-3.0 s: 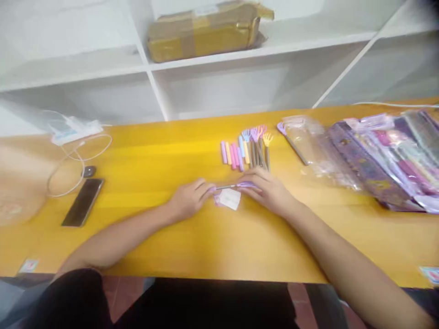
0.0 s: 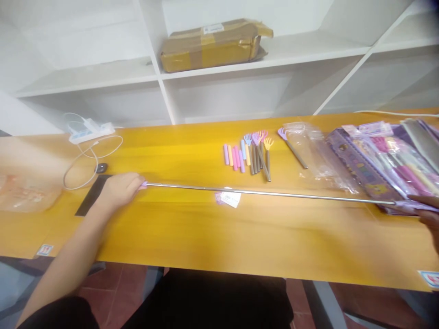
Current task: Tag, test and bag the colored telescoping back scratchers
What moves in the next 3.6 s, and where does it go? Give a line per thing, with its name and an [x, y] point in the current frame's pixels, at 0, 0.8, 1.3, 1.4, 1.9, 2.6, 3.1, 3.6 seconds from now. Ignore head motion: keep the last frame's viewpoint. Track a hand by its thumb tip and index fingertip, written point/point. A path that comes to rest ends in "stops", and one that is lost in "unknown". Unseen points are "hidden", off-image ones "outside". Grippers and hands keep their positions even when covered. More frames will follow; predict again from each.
purple telescoping back scratcher: [274, 194] [250, 178] [215, 197] [213, 199] [221, 195] stops
left hand: [145, 185]/[142, 183] [161, 180]/[160, 177] [203, 197]/[200, 193] [202, 200]/[200, 195] [204, 198]/[204, 194] [204, 201]/[206, 195] [205, 203]/[206, 198] [202, 196]/[206, 193]

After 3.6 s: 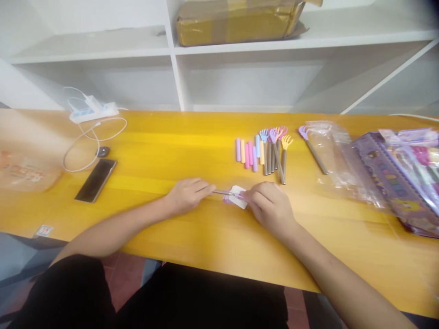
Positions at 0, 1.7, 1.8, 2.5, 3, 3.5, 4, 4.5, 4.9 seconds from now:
purple telescoping back scratcher: [228, 194] [289, 197] [290, 198] [293, 186] [240, 187] [233, 194] [234, 194] [234, 193] [229, 194]
left hand: [208, 192]/[213, 189] [160, 176]/[161, 174] [159, 176]/[161, 173] [154, 171]/[162, 168] [204, 188]/[211, 185] [205, 193]/[217, 188] [203, 193]/[220, 189] [204, 194]/[220, 189] [210, 196]/[214, 190]

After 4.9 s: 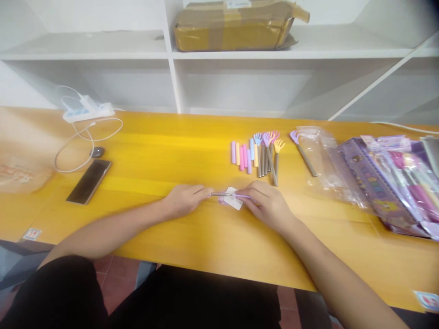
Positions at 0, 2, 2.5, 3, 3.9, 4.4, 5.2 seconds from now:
purple telescoping back scratcher: [225, 196] [275, 181] [276, 168] [252, 156] [222, 169] [219, 170] [217, 169]
left hand: [206, 197]/[210, 192] [172, 173]/[165, 172] [170, 165]/[161, 167] [191, 162]/[181, 162] [209, 175]/[209, 170] [209, 174]/[210, 168] [206, 175]/[214, 169]

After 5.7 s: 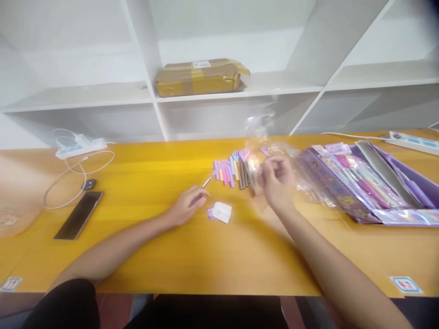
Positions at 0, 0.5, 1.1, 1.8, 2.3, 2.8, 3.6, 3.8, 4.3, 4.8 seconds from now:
purple telescoping back scratcher: [205, 185] [210, 197] [260, 173] [231, 192] [229, 193] [227, 201] [212, 192] [208, 193] [199, 197] [196, 187]
clear plastic sleeve bag: [258, 146] [226, 219] [184, 180] [190, 180] [186, 183] [184, 193] [183, 186] [179, 185] [182, 190] [182, 183]
left hand: [205, 199]/[209, 197] [217, 217]/[216, 219] [183, 180]/[183, 182] [192, 181]/[189, 182] [199, 188]/[199, 188] [206, 201]/[211, 199] [197, 188]/[200, 187] [199, 190]/[202, 189] [205, 198]/[210, 197] [196, 187]/[201, 190]
right hand: [266, 161]/[269, 165] [223, 196]/[223, 204] [252, 173]/[251, 180] [226, 192]/[222, 190] [224, 193]/[219, 192] [217, 201]/[219, 182] [224, 191]/[228, 195] [221, 194]/[227, 196] [217, 203]/[222, 197] [225, 195]/[222, 195]

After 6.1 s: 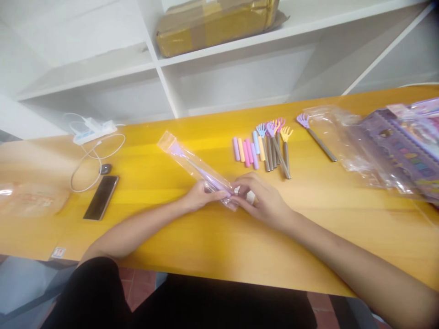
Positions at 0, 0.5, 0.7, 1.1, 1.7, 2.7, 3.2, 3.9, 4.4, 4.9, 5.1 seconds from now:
purple telescoping back scratcher: [202, 173] [206, 169] [209, 167] [209, 166] [211, 167] [210, 168] [215, 167] [216, 165] [232, 181] [218, 186] [225, 206]
clear plastic sleeve bag: [199, 170] [204, 166] [205, 162] [204, 159] [205, 158] [205, 161] [210, 160] [214, 159] [233, 178] [218, 179] [227, 195]
left hand: [228, 195]/[233, 196] [228, 190]/[230, 188] [231, 196]/[232, 194] [228, 194]/[230, 198] [234, 203]/[233, 199] [234, 206]/[232, 207] [232, 205]/[230, 212] [230, 201]/[230, 211] [222, 185]/[224, 168] [221, 181]/[219, 170] [231, 205]/[233, 185]
right hand: [233, 200]/[231, 187] [236, 199]/[228, 199] [235, 201]/[230, 202] [233, 200]/[231, 198] [232, 195]/[234, 186] [230, 200]/[230, 207] [232, 199]/[232, 210] [238, 196]/[235, 211] [235, 213]/[227, 219] [232, 206]/[237, 211] [239, 187]/[241, 176]

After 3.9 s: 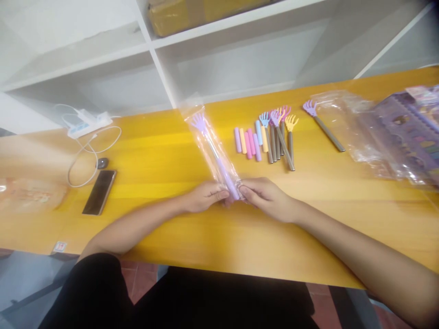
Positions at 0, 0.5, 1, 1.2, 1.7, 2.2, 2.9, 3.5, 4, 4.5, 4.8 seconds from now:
purple telescoping back scratcher: [216, 157] [233, 174] [218, 179] [225, 199] [230, 236] [230, 246] stops
clear plastic sleeve bag: [213, 151] [234, 171] [218, 172] [227, 188] [233, 232] stops
left hand: [231, 195]/[231, 205] [222, 178]/[225, 161] [221, 174]/[219, 162] [232, 199]/[234, 178] [222, 182]/[217, 171] [227, 192]/[231, 181] [228, 193]/[232, 179] [226, 195]/[239, 182] [228, 193]/[236, 175] stops
right hand: [239, 190]/[236, 204] [236, 207]/[227, 213] [233, 200]/[238, 205] [240, 180]/[243, 168] [232, 191]/[233, 184] [236, 186]/[238, 175] [236, 189]/[233, 185] [250, 169]/[246, 170] [243, 190]/[246, 181] [246, 176]/[254, 185] [247, 176]/[247, 185]

